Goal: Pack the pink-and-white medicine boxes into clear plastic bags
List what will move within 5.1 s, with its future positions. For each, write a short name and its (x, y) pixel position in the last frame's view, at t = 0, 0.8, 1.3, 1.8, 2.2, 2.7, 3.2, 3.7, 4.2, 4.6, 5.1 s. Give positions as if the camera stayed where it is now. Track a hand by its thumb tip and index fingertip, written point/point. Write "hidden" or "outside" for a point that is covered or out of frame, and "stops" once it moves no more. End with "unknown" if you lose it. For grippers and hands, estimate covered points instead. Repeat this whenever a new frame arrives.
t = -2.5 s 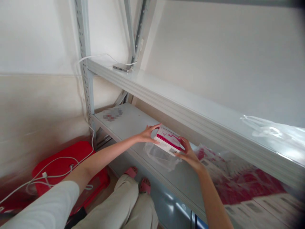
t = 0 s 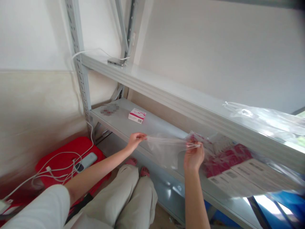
clear plastic drawstring bag: (165, 150) (154, 148) (155, 148) (160, 141) (161, 139) (161, 136) (165, 140) (162, 141) (158, 139) (158, 141) (159, 145)
left hand: (147, 138)/(147, 137) (142, 123)/(141, 123) (145, 126)/(143, 126) (149, 118)/(148, 120) (147, 138)/(143, 140) (153, 138)/(150, 144) (155, 137)/(153, 144) (144, 133)/(141, 137) (138, 135)/(136, 138) (138, 137)/(135, 139) (141, 138)/(137, 136)
right hand: (195, 144)/(195, 145) (187, 147)/(186, 145) (183, 149)/(181, 150) (190, 139)/(186, 136) (178, 151)/(183, 148) (163, 149)/(166, 144) (167, 150)/(166, 145) (182, 162)/(181, 158) (173, 155)/(175, 148) (178, 156)/(176, 154) (176, 170)/(177, 164)

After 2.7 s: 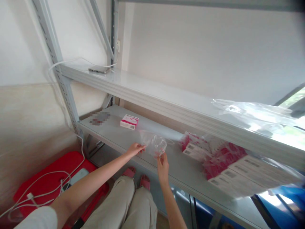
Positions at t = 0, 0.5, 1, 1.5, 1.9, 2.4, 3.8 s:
clear plastic drawstring bag: (153, 142) (158, 147) (156, 148) (151, 146) (151, 148) (153, 153) (152, 148)
left hand: (146, 145)/(143, 152) (147, 145)/(146, 152) (136, 141)/(133, 145) (130, 144)/(128, 148) (130, 146)/(127, 148) (133, 147)/(129, 145) (139, 151)/(139, 141)
right hand: (157, 156)/(159, 150) (160, 158)/(160, 152) (178, 168)/(177, 164) (168, 162)/(170, 154) (173, 162)/(171, 160) (173, 178)/(173, 171) (138, 138)/(139, 131)

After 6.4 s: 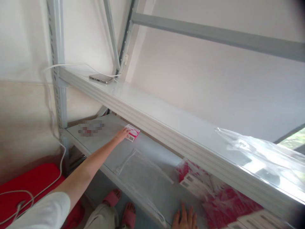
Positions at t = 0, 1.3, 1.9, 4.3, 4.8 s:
clear plastic drawstring bag: (144, 181) (132, 168) (117, 154) (110, 153) (110, 153)
pink-and-white medicine box: hidden hidden hidden (190, 180) (146, 182)
clear plastic drawstring bag: hidden hidden hidden (190, 176) (145, 180)
left hand: (128, 135)/(130, 132) (110, 160)/(106, 161) (95, 151)/(93, 150) (190, 178)/(186, 156) (146, 175)/(148, 168)

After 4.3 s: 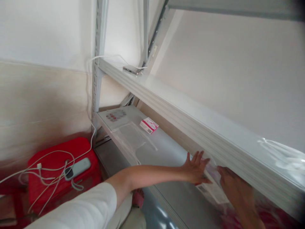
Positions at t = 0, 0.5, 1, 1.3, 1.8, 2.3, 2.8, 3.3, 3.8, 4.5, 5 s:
pink-and-white medicine box: (211, 186) (161, 173) (163, 173) (162, 172) (163, 172) (164, 171) (164, 172) (163, 170) (164, 172) (161, 169) (166, 173)
clear plastic drawstring bag: (213, 181) (161, 171) (165, 172) (163, 170) (166, 177) (163, 177) (161, 183) (160, 183) (164, 182) stops
left hand: (213, 184)/(210, 160) (162, 167)/(164, 161) (153, 151)/(154, 141) (145, 148)/(147, 138) (155, 171)/(154, 171) (149, 189)/(146, 188) (150, 159)/(154, 155) (158, 152)/(159, 154) (145, 184)/(150, 172) (135, 165)/(139, 156) (163, 181)/(172, 158)

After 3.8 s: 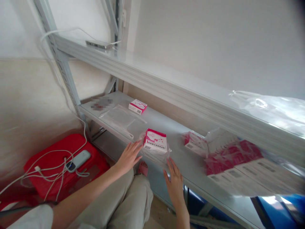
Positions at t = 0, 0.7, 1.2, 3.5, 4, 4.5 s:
pink-and-white medicine box: (156, 141) (154, 139) (157, 140) (139, 103) (139, 103) (137, 100)
left hand: (142, 153)/(144, 144) (130, 142)/(132, 135) (155, 147)/(160, 127) (133, 105)/(132, 106) (131, 106)/(131, 107) (129, 108)/(133, 104)
right hand: (166, 168)/(168, 157) (156, 151)/(155, 131) (157, 148)/(158, 132) unknown

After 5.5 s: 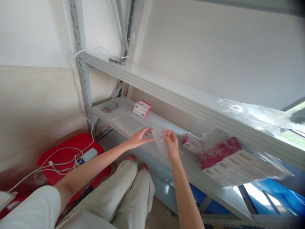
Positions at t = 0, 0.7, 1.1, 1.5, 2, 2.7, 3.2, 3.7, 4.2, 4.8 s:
clear plastic drawstring bag: (161, 140) (168, 149) (170, 151) (168, 153) (169, 145) (161, 138) (161, 142) (161, 140) (162, 140) (165, 142)
left hand: (152, 140)/(153, 131) (160, 145)/(159, 134) (162, 141)/(159, 142) (157, 133)/(157, 133) (153, 122)/(152, 124) (152, 122)/(153, 123) (150, 128)/(150, 127) (151, 140)/(151, 139) (152, 137)/(152, 138) (153, 137)/(155, 137)
right hand: (165, 133)/(166, 133) (180, 144)/(182, 145) (181, 146)/(183, 147) (188, 148)/(188, 147) (210, 154)/(206, 153) (200, 143)/(193, 141) (177, 155)/(194, 158) (162, 144)/(174, 141) (168, 148)/(170, 142) (172, 151)/(172, 146)

